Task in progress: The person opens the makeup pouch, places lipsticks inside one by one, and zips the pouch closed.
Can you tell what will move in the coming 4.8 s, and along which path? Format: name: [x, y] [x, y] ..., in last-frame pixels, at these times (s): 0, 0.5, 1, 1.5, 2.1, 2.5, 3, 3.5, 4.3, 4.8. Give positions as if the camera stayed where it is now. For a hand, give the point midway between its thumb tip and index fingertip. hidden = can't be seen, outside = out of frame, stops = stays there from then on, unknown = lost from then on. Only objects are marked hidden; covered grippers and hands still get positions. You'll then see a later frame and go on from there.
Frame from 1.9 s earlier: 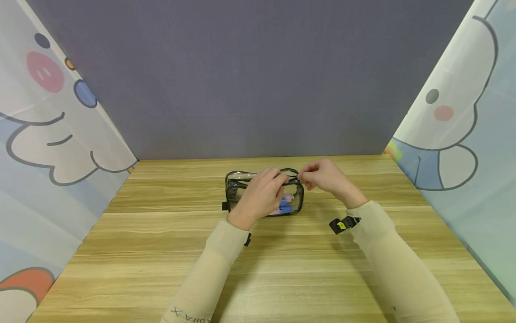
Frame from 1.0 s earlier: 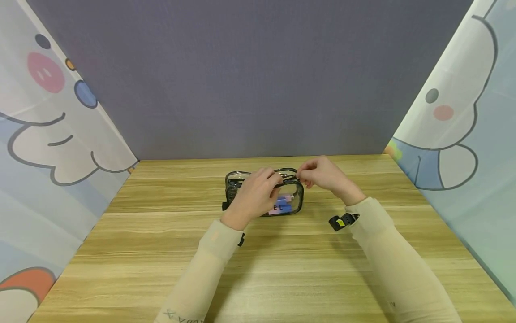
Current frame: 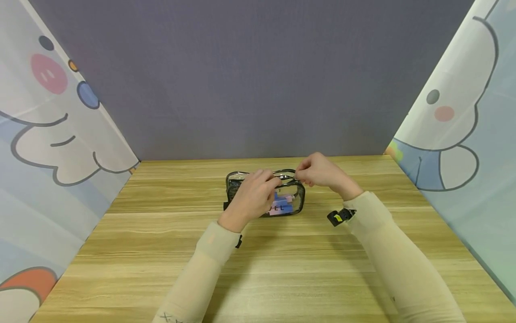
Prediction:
left hand: [276, 189] [277, 188] [276, 189] [277, 189] [277, 190] [274, 190] [262, 192] stops
right hand: [298, 178] [298, 179] [297, 176] [299, 178] [288, 177] [288, 177] [286, 177] [285, 178] [275, 177] [280, 180]

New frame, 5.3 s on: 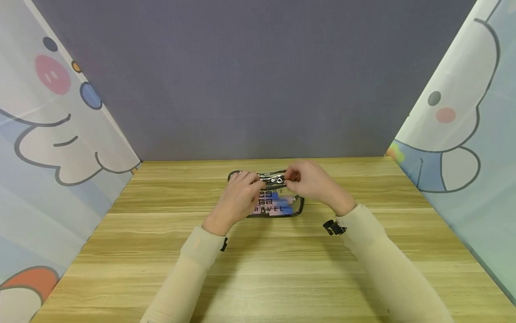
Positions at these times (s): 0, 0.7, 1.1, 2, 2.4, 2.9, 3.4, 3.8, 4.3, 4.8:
left hand: [259, 193] [260, 192] [260, 192] [277, 181] [281, 181] [281, 182] [278, 182] [272, 183] [268, 186] [265, 186]

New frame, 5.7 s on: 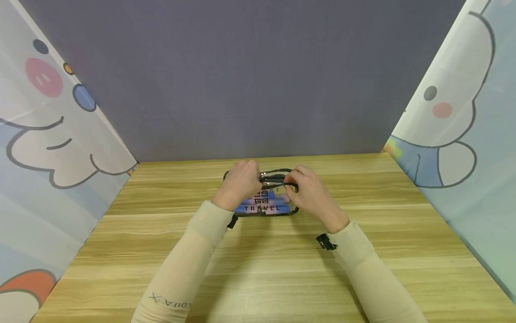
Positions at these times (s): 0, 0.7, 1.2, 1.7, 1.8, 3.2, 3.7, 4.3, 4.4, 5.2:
left hand: [250, 185] [246, 186] [243, 186] [240, 186] [240, 186] [231, 185] [228, 185] [221, 186] [220, 185] [215, 185]

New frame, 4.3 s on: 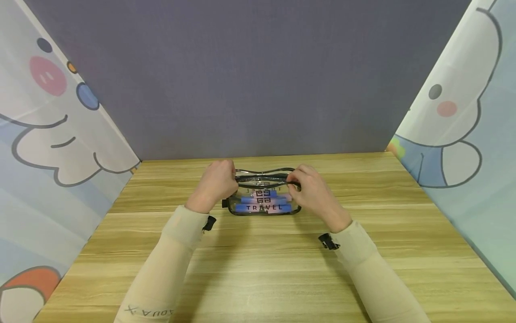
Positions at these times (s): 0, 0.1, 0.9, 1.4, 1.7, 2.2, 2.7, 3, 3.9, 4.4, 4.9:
left hand: [223, 185] [222, 184] [217, 184] [217, 182] [215, 183] [214, 184] [213, 185] [211, 188] [213, 191] [216, 194] [216, 196]

